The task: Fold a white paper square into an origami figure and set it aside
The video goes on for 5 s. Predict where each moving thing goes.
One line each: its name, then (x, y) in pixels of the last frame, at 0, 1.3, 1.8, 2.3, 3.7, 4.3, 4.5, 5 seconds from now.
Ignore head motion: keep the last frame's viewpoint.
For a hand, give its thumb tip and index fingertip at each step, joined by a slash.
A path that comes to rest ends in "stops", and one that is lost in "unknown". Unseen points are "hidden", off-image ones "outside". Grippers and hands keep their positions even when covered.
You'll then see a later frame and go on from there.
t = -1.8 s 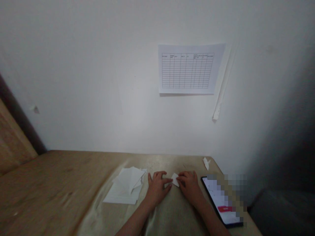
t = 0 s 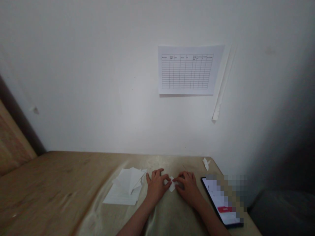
left hand: (170, 183)/(170, 181) (171, 191)/(172, 181) (171, 191)/(172, 180) stops

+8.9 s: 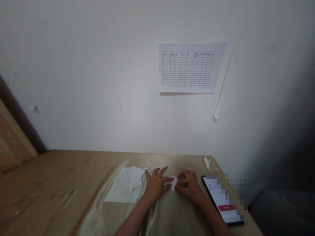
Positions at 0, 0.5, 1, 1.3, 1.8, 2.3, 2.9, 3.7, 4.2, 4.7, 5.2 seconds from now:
left hand: (170, 186)/(174, 180) (171, 187)/(174, 180) (173, 192)/(173, 181) (174, 193)/(174, 177) (171, 193)/(172, 184) (172, 185)/(173, 185) (171, 182)/(172, 181) stops
right hand: (177, 187)/(177, 189) (179, 179)/(178, 180) (179, 180)/(177, 178) (177, 185)/(174, 182) (178, 187)/(173, 182) (176, 186)/(175, 187) (179, 187)/(175, 183) (179, 186)/(175, 183) (178, 186)/(175, 188) (179, 186)/(176, 184) (179, 186)/(175, 183)

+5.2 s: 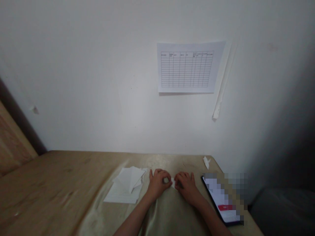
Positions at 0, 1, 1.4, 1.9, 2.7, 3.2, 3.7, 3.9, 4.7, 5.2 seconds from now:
left hand: (171, 183)/(171, 182) (172, 183)/(172, 181) (174, 187)/(172, 185) (170, 183)/(174, 183) (173, 185)/(174, 183) (177, 190)/(173, 184) (177, 194)/(174, 183) (176, 195)/(175, 184) (169, 181)/(170, 181) (168, 182)/(169, 180)
right hand: (179, 186)/(175, 183) (179, 187)/(175, 184) (179, 186)/(175, 185) (179, 187)/(175, 186) (180, 184)/(175, 182) (180, 184)/(175, 177) (180, 185)/(175, 177) (180, 184)/(176, 177) (176, 183)/(174, 182) (176, 182)/(174, 182)

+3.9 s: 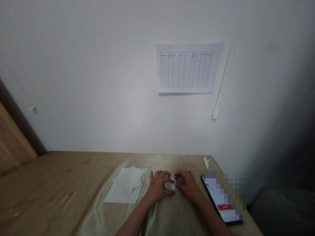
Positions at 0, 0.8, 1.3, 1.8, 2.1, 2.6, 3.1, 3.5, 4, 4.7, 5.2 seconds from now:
left hand: (175, 195)/(175, 184) (169, 181)/(170, 181) (168, 182)/(169, 180) (168, 193)/(169, 181) (170, 195)/(169, 181) (167, 181)/(169, 180) (168, 187)/(169, 181) (170, 197)/(169, 182) (169, 189)/(168, 183) (169, 186)/(171, 180) (168, 186)/(171, 178)
right hand: (179, 184)/(175, 177) (176, 183)/(173, 182) (176, 182)/(174, 182) (176, 183)/(174, 182) (176, 182)/(173, 181) (176, 181)/(174, 181) (175, 184)/(174, 181) (174, 189)/(174, 181) (172, 192)/(174, 180) (175, 184)/(173, 181) (175, 184)/(172, 181)

